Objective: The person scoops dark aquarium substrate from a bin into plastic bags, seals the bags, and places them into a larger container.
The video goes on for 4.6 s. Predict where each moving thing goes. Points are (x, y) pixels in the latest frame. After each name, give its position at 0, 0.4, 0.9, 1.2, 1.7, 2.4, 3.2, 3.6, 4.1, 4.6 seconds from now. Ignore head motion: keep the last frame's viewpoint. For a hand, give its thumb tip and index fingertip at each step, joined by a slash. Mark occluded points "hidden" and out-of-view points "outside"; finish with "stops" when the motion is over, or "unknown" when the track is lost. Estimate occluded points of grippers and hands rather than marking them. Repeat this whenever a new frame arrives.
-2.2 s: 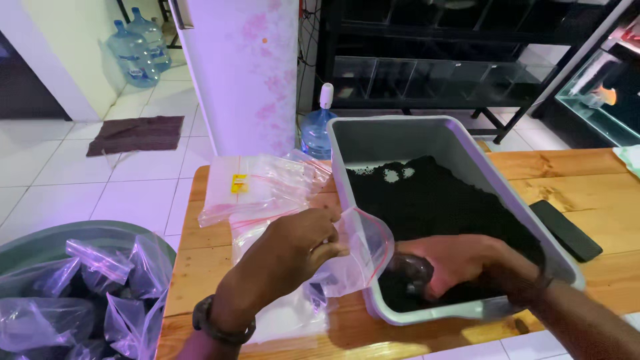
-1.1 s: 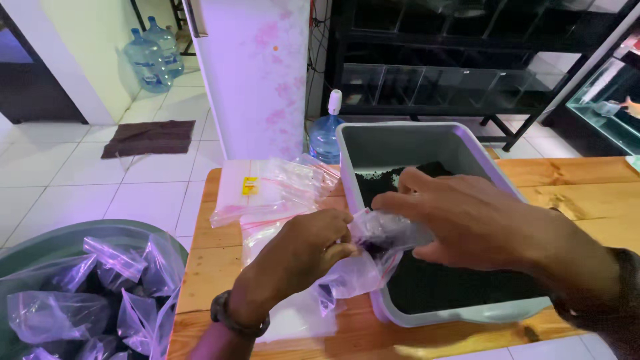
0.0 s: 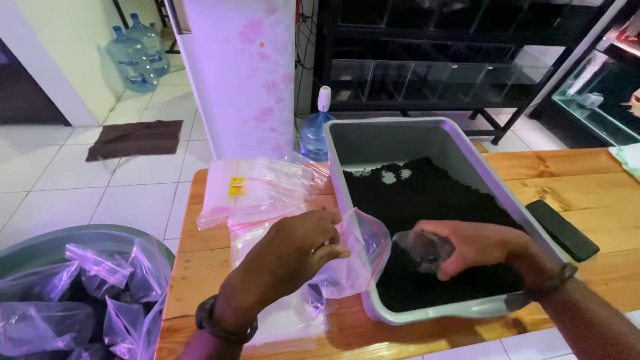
clear cut-bottle scoop: (424, 249) (443, 223) (383, 229) (403, 223) (423, 268) (449, 232) (382, 227) (435, 232) (409, 258) (440, 227)
right hand: (443, 279)/(414, 251) (464, 257)/(426, 216) (413, 254)/(373, 208) (432, 251)/(393, 203) (444, 272)/(418, 258) (465, 267)/(433, 225) (406, 255)/(371, 206) (464, 252)/(433, 217) (434, 285)/(414, 260) (458, 260)/(427, 221)

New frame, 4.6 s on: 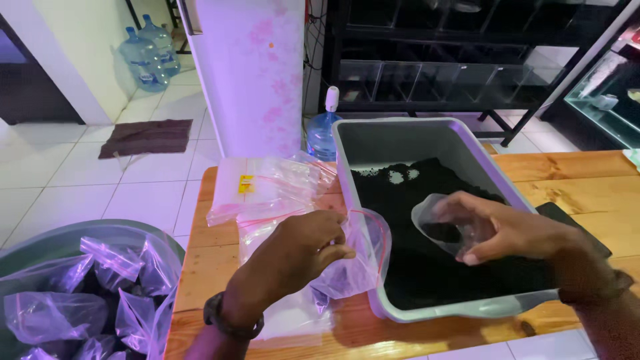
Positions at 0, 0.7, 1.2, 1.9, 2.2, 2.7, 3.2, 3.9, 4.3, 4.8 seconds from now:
clear cut-bottle scoop: (448, 225) (387, 230) (435, 223) (426, 220) (440, 207) (383, 228) (439, 233) (426, 249) (444, 224) (383, 229)
right hand: (466, 258)/(435, 220) (407, 265)/(370, 209) (457, 244)/(439, 216) (440, 252)/(419, 219) (455, 244)/(427, 204) (405, 261)/(378, 213) (469, 257)/(440, 220) (442, 278)/(422, 253) (462, 259)/(430, 223) (400, 261)/(374, 211)

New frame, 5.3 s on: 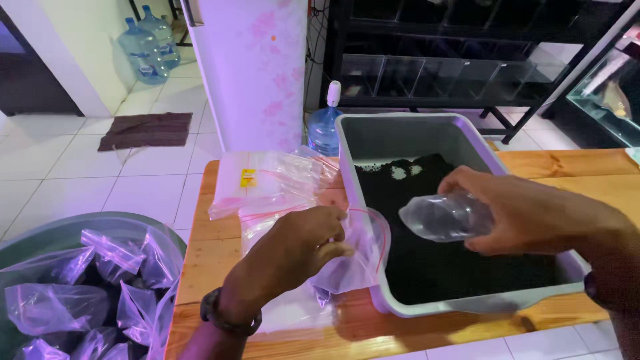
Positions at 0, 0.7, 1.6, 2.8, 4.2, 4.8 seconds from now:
clear cut-bottle scoop: (445, 218) (405, 250) (419, 215) (401, 241) (386, 232) (405, 217)
zip bag with dark substrate: (354, 258) (355, 258) (354, 261) (354, 261) (344, 270) (349, 260)
right hand: (470, 248)/(446, 202) (420, 274)/(409, 255) (435, 251)/(417, 198) (404, 263)/(405, 242) (408, 262)/(376, 215) (440, 281)/(450, 224)

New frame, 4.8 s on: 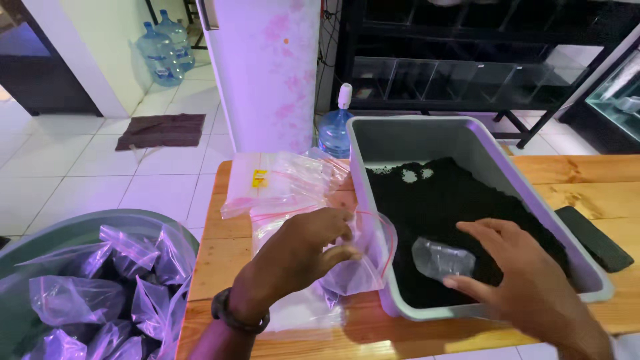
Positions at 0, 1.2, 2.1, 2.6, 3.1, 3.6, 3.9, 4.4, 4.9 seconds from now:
zip bag with dark substrate: (358, 260) (301, 267) (301, 268) (305, 272) (306, 295) (296, 279) (291, 287) (285, 294) (280, 300)
left hand: (361, 257)/(348, 241) (262, 231)/(256, 245) (306, 306)/(290, 267) (286, 308)/(280, 269) (288, 302)/(284, 273) (273, 299)/(277, 264) (251, 274)/(265, 275) (271, 268)/(271, 263) (273, 275)/(274, 270)
right hand: (449, 284)/(461, 226) (361, 241)/(358, 242) (300, 307)/(313, 278) (297, 307)/(318, 284) (313, 302)/(312, 277) (330, 283)/(324, 258) (341, 264)/(322, 265) (330, 261)/(333, 247) (298, 277)/(298, 269)

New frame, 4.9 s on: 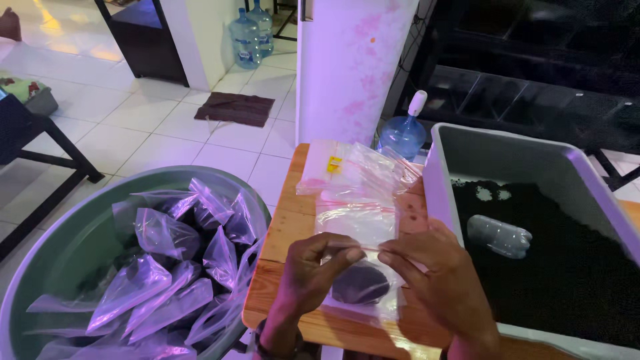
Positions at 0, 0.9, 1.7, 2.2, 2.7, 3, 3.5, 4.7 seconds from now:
zip bag with dark substrate: (361, 277) (357, 276) (365, 277) (360, 274) (362, 273) (323, 257) (159, 236) (108, 244)
left hand: (359, 253)/(359, 249) (317, 242)/(318, 237) (364, 250)/(362, 245) (337, 273)/(334, 257) (328, 263)/(329, 265) (271, 257)/(269, 262) (83, 249)/(77, 255) (66, 239)/(70, 239)
right hand: (382, 260)/(382, 253) (379, 256)/(382, 250) (431, 266)/(431, 257) (383, 285)/(397, 268) (389, 259)/(390, 270) (344, 238)/(344, 244) (157, 225)/(163, 222) (112, 230)/(111, 229)

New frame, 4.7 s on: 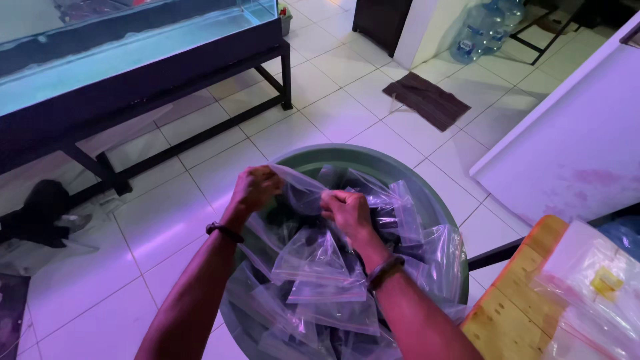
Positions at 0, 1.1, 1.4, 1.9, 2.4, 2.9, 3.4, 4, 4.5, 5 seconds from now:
zip bag with dark substrate: (300, 192) (300, 198) (304, 200) (293, 205) (289, 195) stops
left hand: (287, 179)/(287, 180) (286, 197)/(274, 174) (296, 192)/(302, 188) (275, 203)/(282, 199) (326, 220)/(327, 205) (461, 316)/(461, 296) outside (555, 337)/(545, 339) outside/(611, 358) outside
right hand: (323, 195)/(320, 193) (317, 216)/(323, 208) (319, 212)/(317, 209) (317, 220)/(314, 218) (321, 227)/(323, 219) (474, 294)/(464, 277) outside outside outside outside

